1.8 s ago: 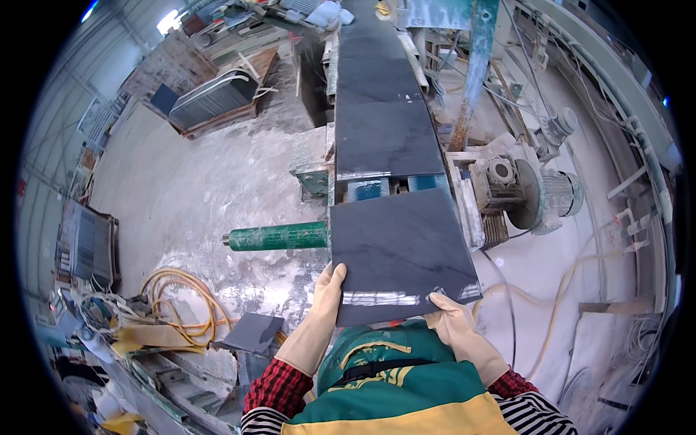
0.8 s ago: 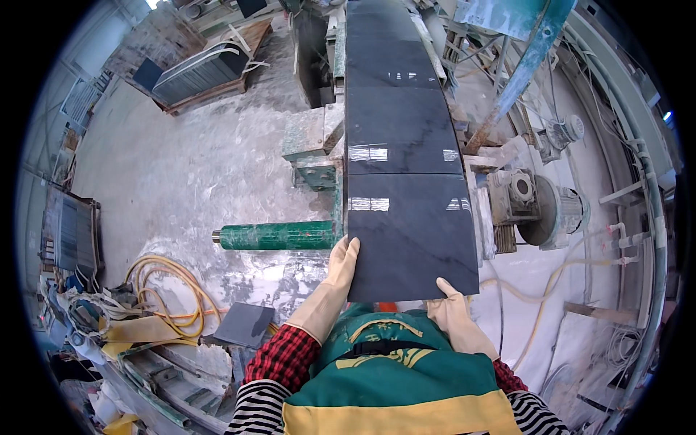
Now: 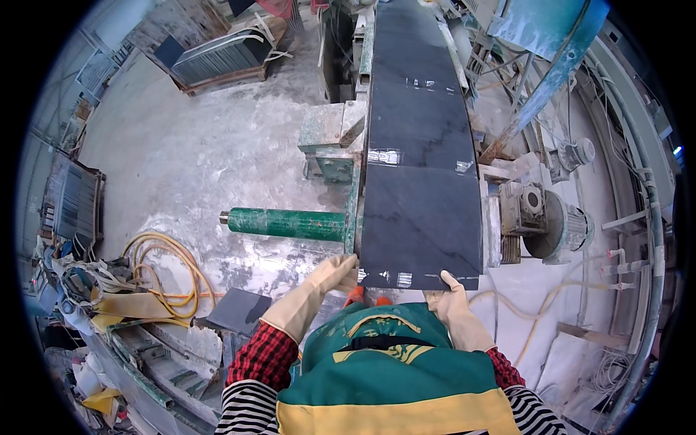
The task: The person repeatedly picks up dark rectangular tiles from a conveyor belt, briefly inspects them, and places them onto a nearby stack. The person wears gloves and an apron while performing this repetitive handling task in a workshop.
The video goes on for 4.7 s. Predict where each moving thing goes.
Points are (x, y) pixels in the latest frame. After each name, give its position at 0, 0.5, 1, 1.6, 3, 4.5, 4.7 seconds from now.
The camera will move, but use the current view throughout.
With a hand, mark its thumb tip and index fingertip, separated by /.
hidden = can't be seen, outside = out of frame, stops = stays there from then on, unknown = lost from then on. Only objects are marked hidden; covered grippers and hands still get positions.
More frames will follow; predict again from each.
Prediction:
dark veined stone tile: (421, 226) (421, 223) (421, 223) (413, 205) stops
left hand: (355, 256)/(357, 265) (363, 261)/(365, 267) (357, 257)/(363, 260) (302, 289)/(307, 291) (298, 309)/(298, 309) outside outside
right hand: (443, 274)/(436, 271) (449, 279)/(436, 284) (452, 273)/(438, 279) (390, 274)/(386, 267) (466, 268)/(466, 255) (406, 252)/(398, 226) (428, 267)/(429, 242)

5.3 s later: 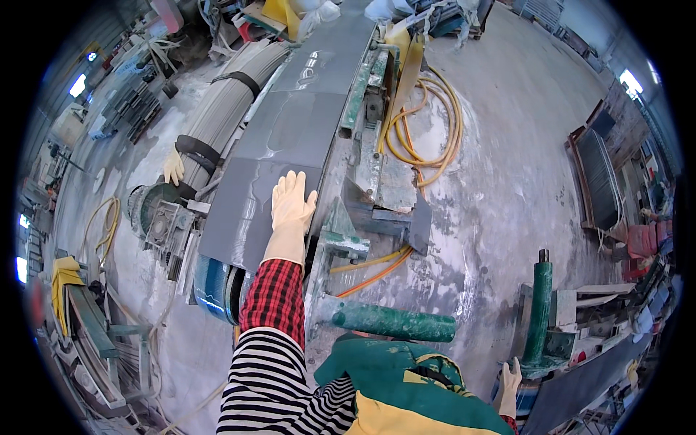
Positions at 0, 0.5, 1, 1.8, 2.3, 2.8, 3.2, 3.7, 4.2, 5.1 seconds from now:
left hand: (311, 192)/(299, 173) (286, 279)/(281, 257) (233, 260)/(218, 247) (230, 218)/(214, 210) (299, 204)/(286, 186) (301, 210)/(291, 193) (299, 213)/(289, 197) (297, 216)/(289, 200) (296, 220)/(287, 202) (293, 227)/(284, 210)
right hand: (505, 364)/(512, 357) (480, 346)/(485, 339) (488, 332)/(490, 326) (488, 316)/(490, 310) (479, 316)/(479, 313) (481, 323)/(481, 320) (478, 322)/(479, 319) (476, 320)/(476, 317) (477, 317)/(477, 315) (471, 316)/(468, 315)

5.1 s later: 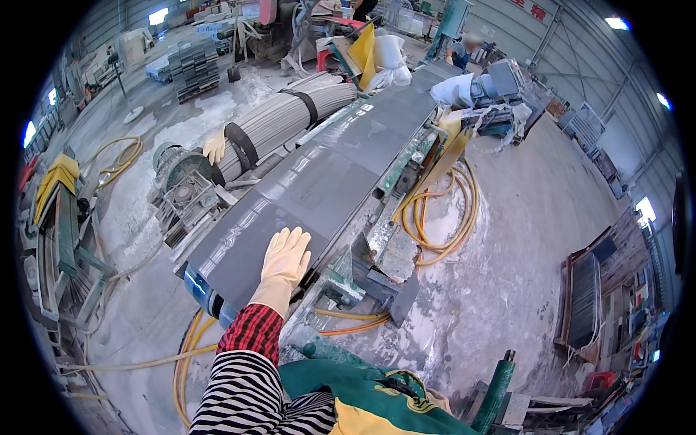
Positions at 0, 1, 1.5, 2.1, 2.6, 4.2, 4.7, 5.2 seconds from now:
gray stone tile: (256, 248) (256, 248) (256, 248) (250, 270) (244, 258) outside outside outside
left hand: (307, 253)/(306, 235) (300, 259)/(300, 241) (267, 279)/(261, 258) (211, 297)/(221, 297) (208, 254)/(222, 253) outside outside outside
right hand: (427, 391)/(424, 391) (418, 406)/(416, 404) (422, 403)/(422, 401) (417, 400)/(419, 396) (417, 413)/(419, 409) outside outside outside

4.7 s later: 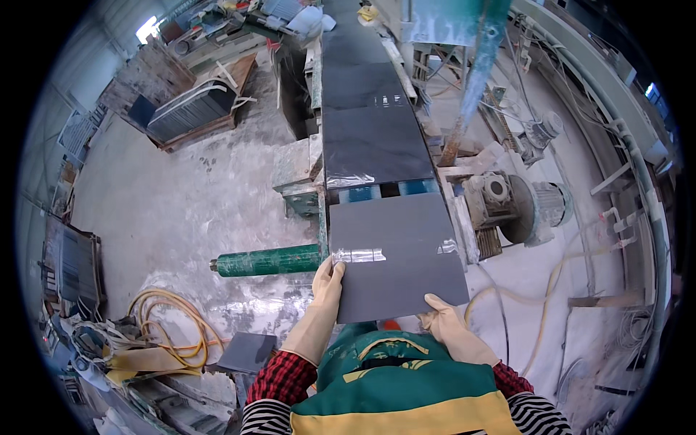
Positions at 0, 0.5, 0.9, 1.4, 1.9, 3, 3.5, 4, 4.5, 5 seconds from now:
gray stone tile: (396, 257) (388, 240) (387, 235) (386, 231) (388, 229) (381, 181) stops
left hand: (342, 265)/(342, 257) (338, 251)/(339, 239) (337, 245)/(338, 235) (338, 241)/(340, 231) (341, 239)/(342, 228) (241, 374)/(245, 370) (234, 339)/(237, 335) (247, 347)/(254, 345) (265, 398)/(269, 395) outside
right hand: (428, 297)/(423, 290) (424, 283)/(419, 279) (421, 280)/(417, 276) (422, 282)/(420, 272) (427, 273)/(420, 273) (345, 228)/(344, 205) (349, 194)/(353, 176) (334, 172)/(340, 158) (328, 170)/(332, 156) (341, 170)/(338, 164)

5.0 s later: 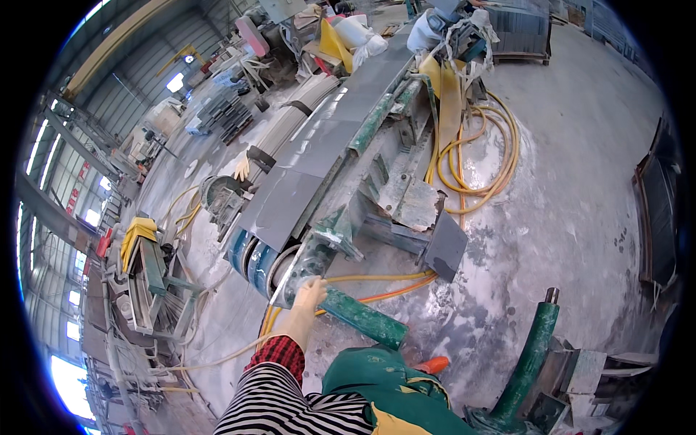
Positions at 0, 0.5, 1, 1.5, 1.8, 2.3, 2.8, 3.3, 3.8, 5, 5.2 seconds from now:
gray stone tile: (280, 207) (280, 207) (276, 211) (257, 201) (244, 199) (325, 228) outside outside outside outside outside
left hand: (319, 278)/(319, 276) (253, 248)/(256, 249) (253, 241)/(257, 244) (240, 211)/(253, 205) (229, 216)/(243, 204) (269, 237)/(296, 230) (456, 401)/(459, 396) outside outside unknown
right hand: outside outside (469, 416)/(481, 413) (474, 398)/(483, 392) (460, 408)/(470, 402) (387, 326)/(389, 303) outside outside outside unknown

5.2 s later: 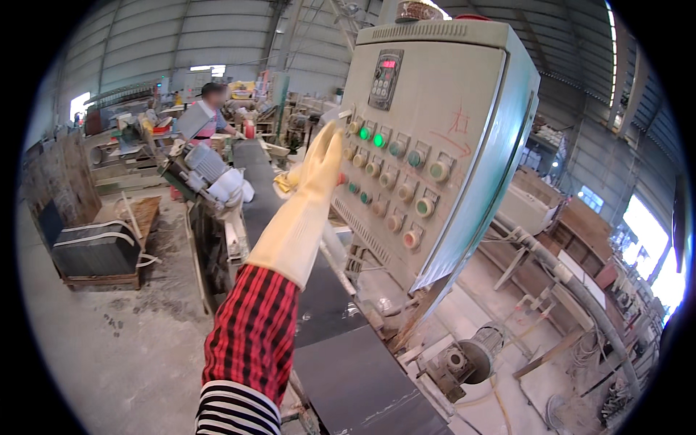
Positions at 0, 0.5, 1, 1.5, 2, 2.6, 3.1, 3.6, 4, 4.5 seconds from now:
gray stone tile: (397, 425) (397, 425) (397, 425) (397, 425) (397, 425) outside (385, 431) (377, 431) (378, 431) (368, 414)
left hand: (326, 133)/(324, 124) (358, 60)/(355, 61) (353, 62)/(345, 57) (337, 56)/(327, 50) (231, 388)/(232, 376) outside outside outside unknown

